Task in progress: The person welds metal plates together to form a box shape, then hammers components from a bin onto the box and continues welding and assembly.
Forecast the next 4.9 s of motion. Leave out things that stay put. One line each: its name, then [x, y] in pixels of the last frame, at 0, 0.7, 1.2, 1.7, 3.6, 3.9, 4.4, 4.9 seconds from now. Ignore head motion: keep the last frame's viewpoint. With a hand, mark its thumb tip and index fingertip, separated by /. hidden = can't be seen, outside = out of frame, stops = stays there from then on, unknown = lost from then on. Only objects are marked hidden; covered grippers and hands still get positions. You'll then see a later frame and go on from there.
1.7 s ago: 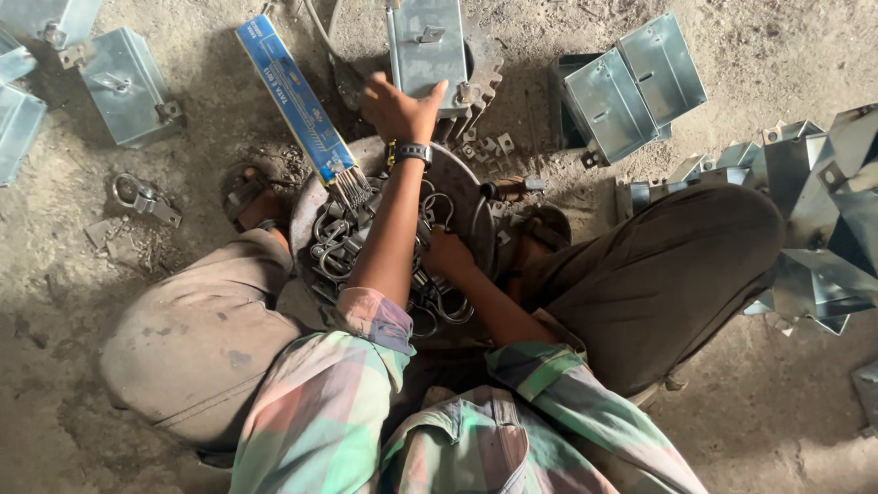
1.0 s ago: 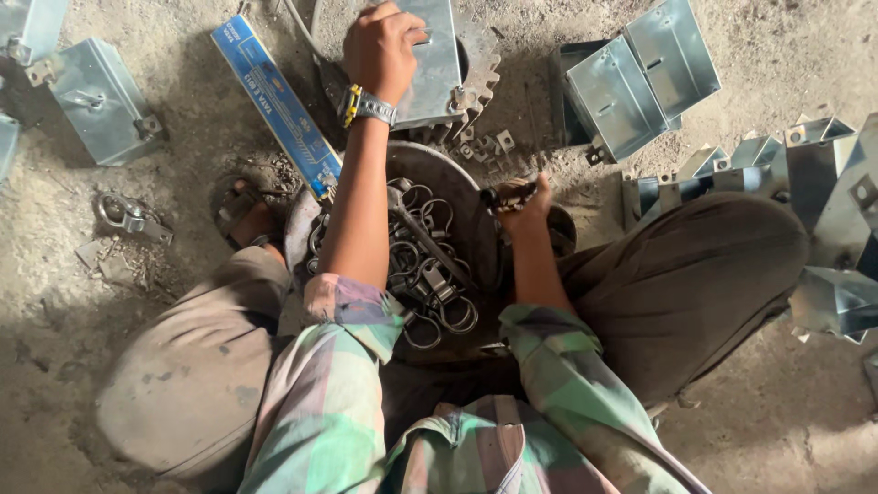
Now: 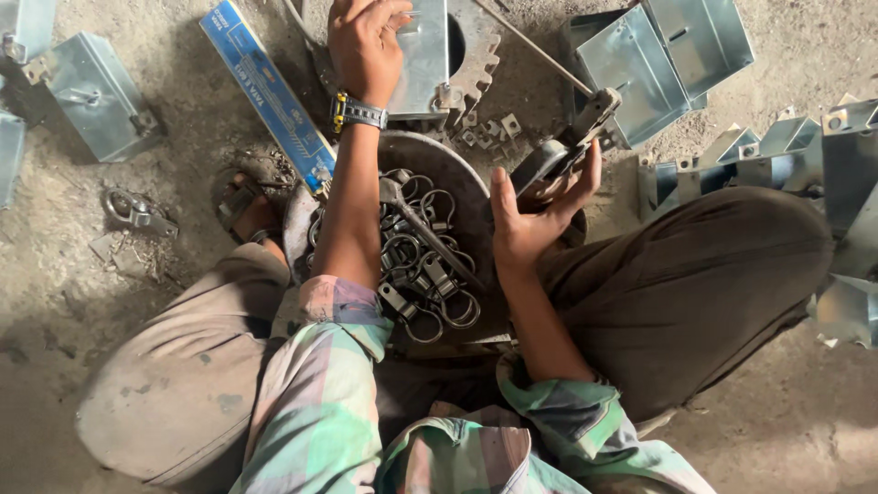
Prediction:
welding electrode holder with rod: [560, 148] [533, 150] [531, 152] [530, 153] [517, 153] [518, 149] [519, 151] [535, 154]
right hand: [498, 172]/[592, 140] [481, 173]/[563, 139] [480, 173]/[562, 139] [480, 177]/[552, 143] [473, 180]/[554, 143] [472, 179]/[550, 138] [473, 182]/[549, 141] [482, 175]/[571, 142]

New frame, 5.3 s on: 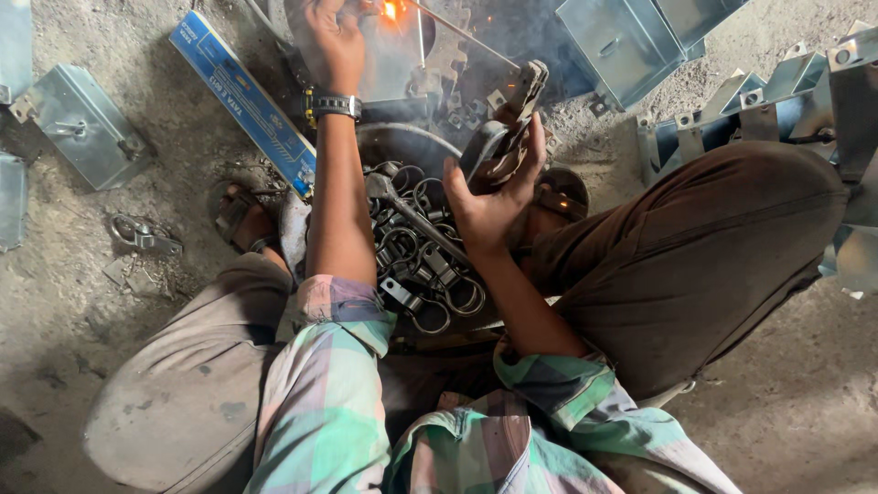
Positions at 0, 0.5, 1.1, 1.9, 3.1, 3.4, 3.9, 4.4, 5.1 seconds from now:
galvanized metal box: [392, 44] [383, 43] [339, 32] outside [333, 63] [334, 64] stops
welding electrode holder with rod: [502, 132] [540, 124] [561, 134] [552, 144] [445, 141] [441, 141] [465, 132] [443, 132] [443, 125]
left hand: [348, 14]/outside [332, 29]/[280, 16] [383, 84]/[289, 72] [248, 79]/[231, 51] [285, 122]/[238, 35] [287, 136]/[236, 33] [289, 128]/[240, 37] stops
right hand: [451, 161]/[536, 115] [478, 146]/[567, 112] [510, 143]/[596, 122] [519, 151]/[599, 121] [403, 185]/[469, 124] [402, 185]/[465, 120] [416, 179]/[486, 115] [405, 183]/[469, 117] [409, 182]/[472, 113]

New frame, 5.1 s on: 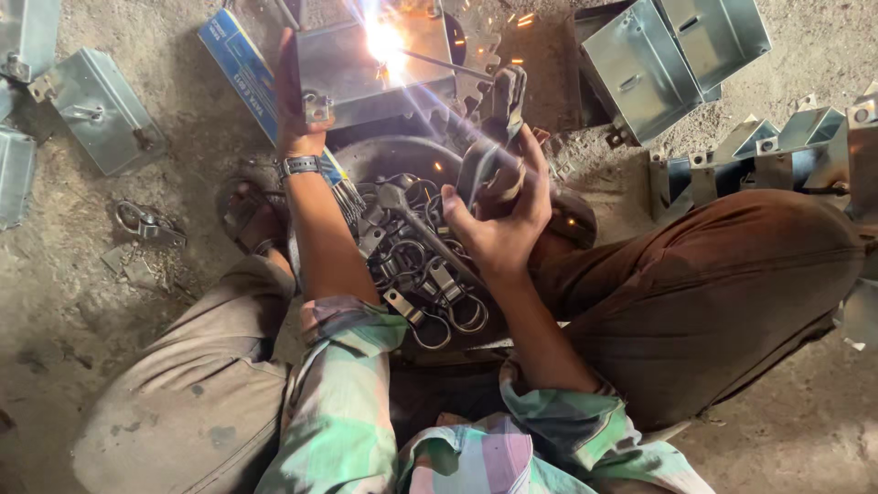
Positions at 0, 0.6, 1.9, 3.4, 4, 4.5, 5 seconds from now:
galvanized metal box: [375, 69] [375, 65] [380, 68] [384, 66] [384, 32] stops
welding electrode holder with rod: [491, 137] [507, 135] hidden [539, 140] [558, 82] [530, 120] [517, 124]
left hand: [322, 123]/[286, 30] [325, 110]/[285, 30] [301, 74]/[292, 36] [337, 112]/[295, 28] [380, 71]/outside [399, 83]/outside [395, 81]/outside
right hand: [450, 191]/[523, 128] [457, 188]/[541, 127] [457, 193]/[527, 131] [476, 183]/[565, 134] [532, 163]/[609, 78] [502, 175]/[552, 101] [496, 178]/[530, 121]

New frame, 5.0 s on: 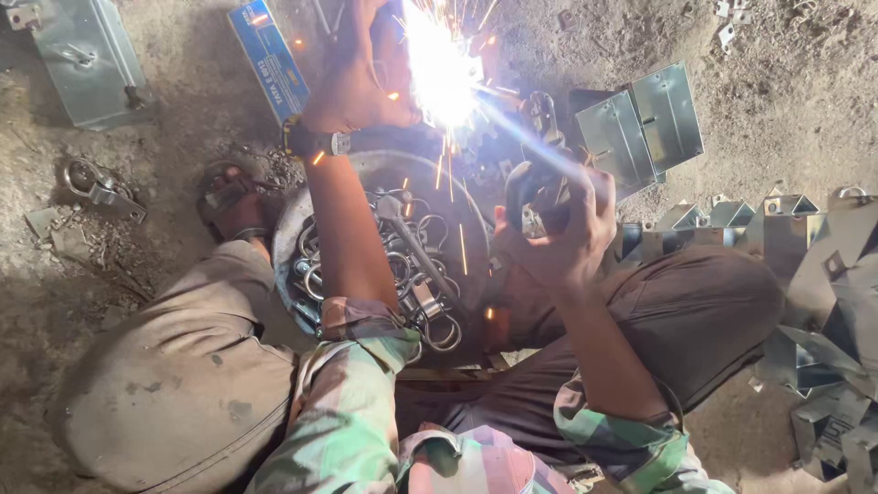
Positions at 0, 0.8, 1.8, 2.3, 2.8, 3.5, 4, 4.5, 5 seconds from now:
galvanized metal box: [418, 69] [397, 72] [409, 68] [406, 66] [407, 68] [424, 69] hidden hidden hidden
welding electrode holder with rod: [538, 167] [534, 167] [501, 174] [492, 167] [505, 168] [606, 163] [616, 197] [630, 178] [567, 172]
left hand: [410, 110]/outside [369, 113]/[321, 3] [385, 112]/outside [380, 109]/outside [387, 113]/outside [448, 113]/outside outside [345, 124]/[319, 120] [374, 183]/[368, 179]
right hand: [506, 209]/[554, 167] [500, 206]/[562, 154] [489, 207]/[517, 152] [483, 205]/[521, 148] [485, 203]/[531, 146] [562, 173]/[659, 143] [579, 202]/[668, 167] [597, 156]/[664, 132] [585, 125]/[586, 134]

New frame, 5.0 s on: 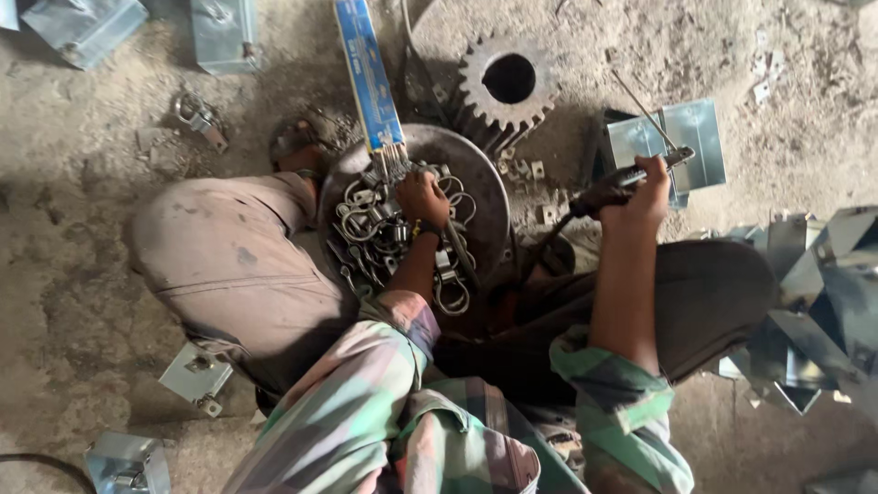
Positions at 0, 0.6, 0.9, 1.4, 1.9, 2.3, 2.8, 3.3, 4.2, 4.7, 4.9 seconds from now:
welding electrode holder with rod: [624, 182] [544, 188] [531, 202] [564, 200] stops
galvanized metal box: [638, 151] [638, 151] [638, 151] [638, 151] [638, 151] [638, 151] [646, 144] [556, 26] [540, 65] stops
metal ring with latch plate: hidden hidden hidden hidden hidden [404, 186] [430, 130] [438, 89] [509, 42] [555, 53] [565, 54]
left hand: [435, 184]/[431, 180] [450, 199]/[422, 191] [444, 199]/[424, 190] [438, 194]/[422, 178] [408, 187]/[382, 183] [403, 195]/[363, 196] [428, 137]/[420, 141] [433, 101]/[428, 91] [528, 47]/[531, 14] [536, 39]/[535, 52] [557, 50]/[546, 52]
right hand: [642, 157]/[641, 168] [566, 174]/[553, 175] [557, 197]/[534, 200] [483, 169]/[485, 163] [452, 178]/[452, 168] [589, 122]/[592, 115] [608, 168]/[615, 167] [541, 70]/[538, 71] [512, 80]/[515, 74] [545, 70]/[546, 82] [554, 76]/[553, 84]

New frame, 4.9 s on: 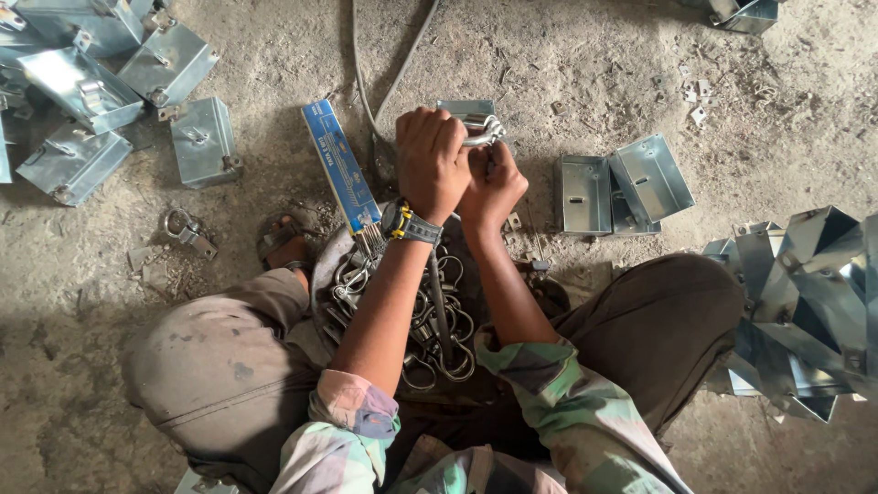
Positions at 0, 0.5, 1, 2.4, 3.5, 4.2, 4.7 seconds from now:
metal ring with latch plate: [481, 132] [470, 162] [515, 152] [488, 125] [488, 128] [481, 122] [480, 125]
metal-handled hammer: [439, 296] [439, 296] [439, 296] [451, 241] [496, 148] [512, 134] [498, 146]
left hand: [469, 133]/[458, 137] [464, 115]/[475, 113] [506, 104]/[496, 124] [485, 97]/[479, 104] [483, 101]/[480, 105] [477, 95]/[472, 102] [471, 100]/[466, 102]
right hand: [481, 148]/[483, 155] [449, 157]/[458, 170] [507, 147]/[504, 151] [453, 277]/[452, 286] [511, 205]/[508, 207] [521, 209]/[520, 209] [509, 205]/[510, 202]

